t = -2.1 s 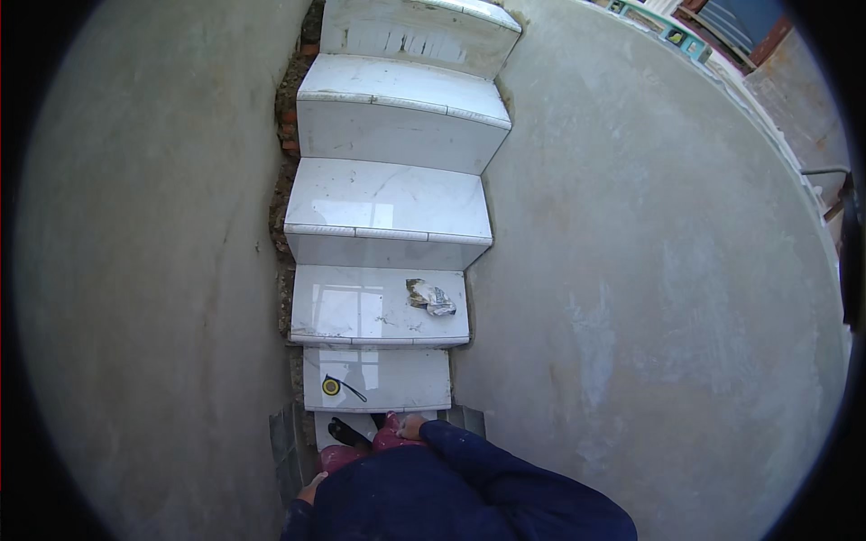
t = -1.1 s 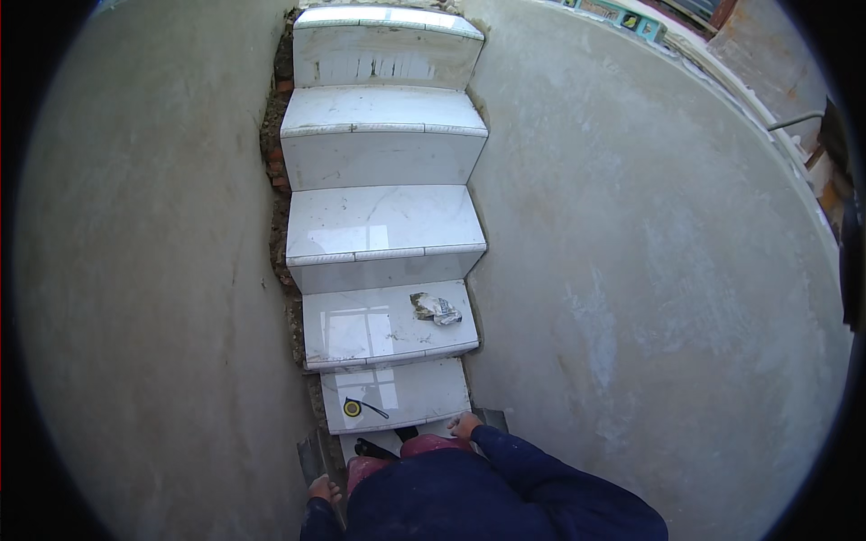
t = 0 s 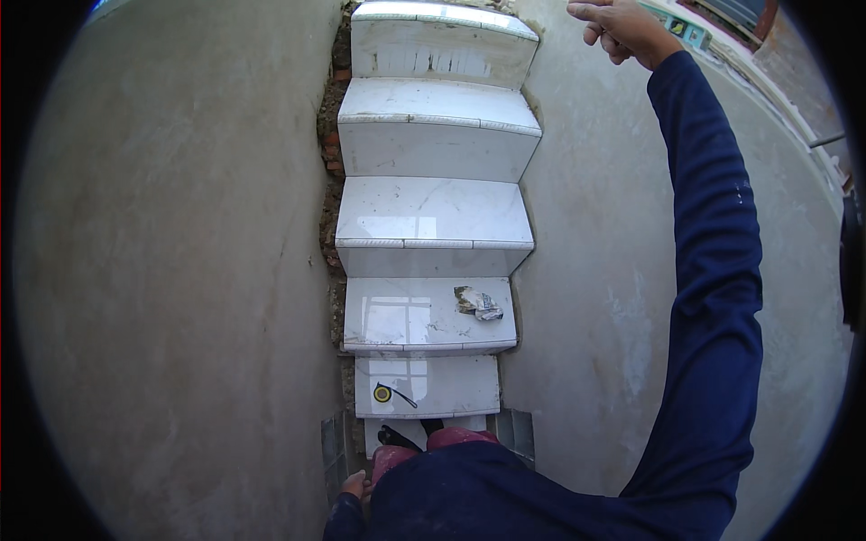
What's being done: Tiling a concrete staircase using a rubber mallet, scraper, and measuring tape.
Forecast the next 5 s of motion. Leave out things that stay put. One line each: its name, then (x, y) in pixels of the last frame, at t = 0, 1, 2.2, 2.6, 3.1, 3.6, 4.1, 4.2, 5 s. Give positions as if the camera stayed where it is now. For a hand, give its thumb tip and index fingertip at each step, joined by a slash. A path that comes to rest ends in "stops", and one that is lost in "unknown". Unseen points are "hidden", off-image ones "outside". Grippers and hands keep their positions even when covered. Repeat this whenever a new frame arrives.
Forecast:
left hand: (359, 470)/(363, 472) (384, 487)/(382, 485) (383, 484)/(383, 473) (394, 475)/(393, 467) (389, 472)/(387, 467) (379, 482)/(373, 479) (376, 483)/(370, 472) (377, 482)/(370, 471) (383, 473)/(378, 476)
right hand: (591, 14)/(578, 8) (678, 51)/(686, 44) (679, 42)/(680, 43) (673, 42)/(676, 46) stops

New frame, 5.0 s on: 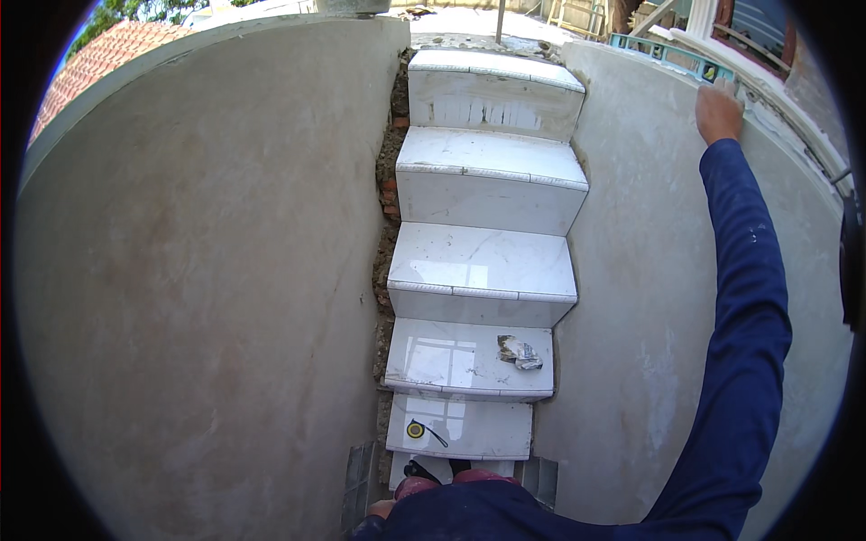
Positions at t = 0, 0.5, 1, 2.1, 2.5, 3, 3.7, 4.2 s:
left hand: (400, 505)/(395, 508) (401, 509)/(396, 511) (395, 512)/(389, 515) (253, 432)/(248, 410) unknown
right hand: (706, 94)/(707, 98) (710, 92)/(711, 95) (707, 91)/(709, 93) (701, 87)/(704, 80) (702, 97)/(701, 91) (705, 98)/(706, 90) stops

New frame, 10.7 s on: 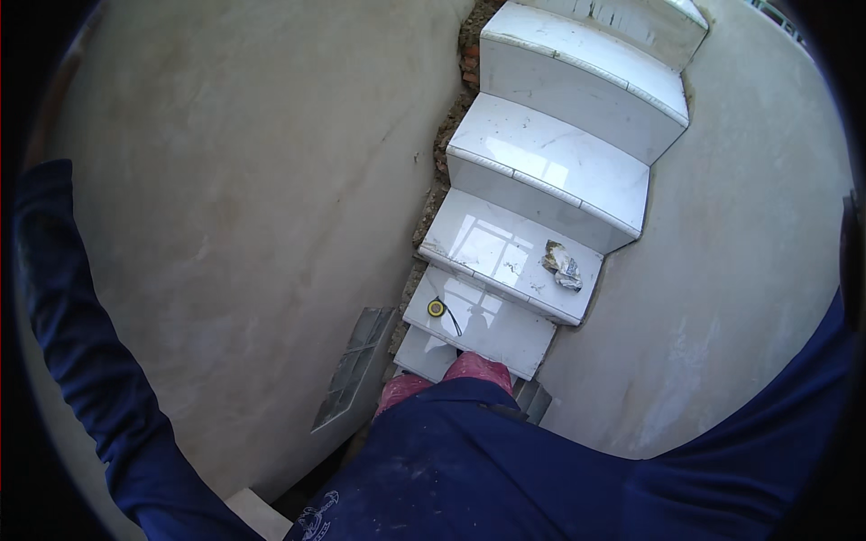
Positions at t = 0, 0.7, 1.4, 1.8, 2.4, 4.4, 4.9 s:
green and black tape measure: hidden (551, 171) (441, 387) (443, 379) (426, 389) (529, 268) (527, 266)

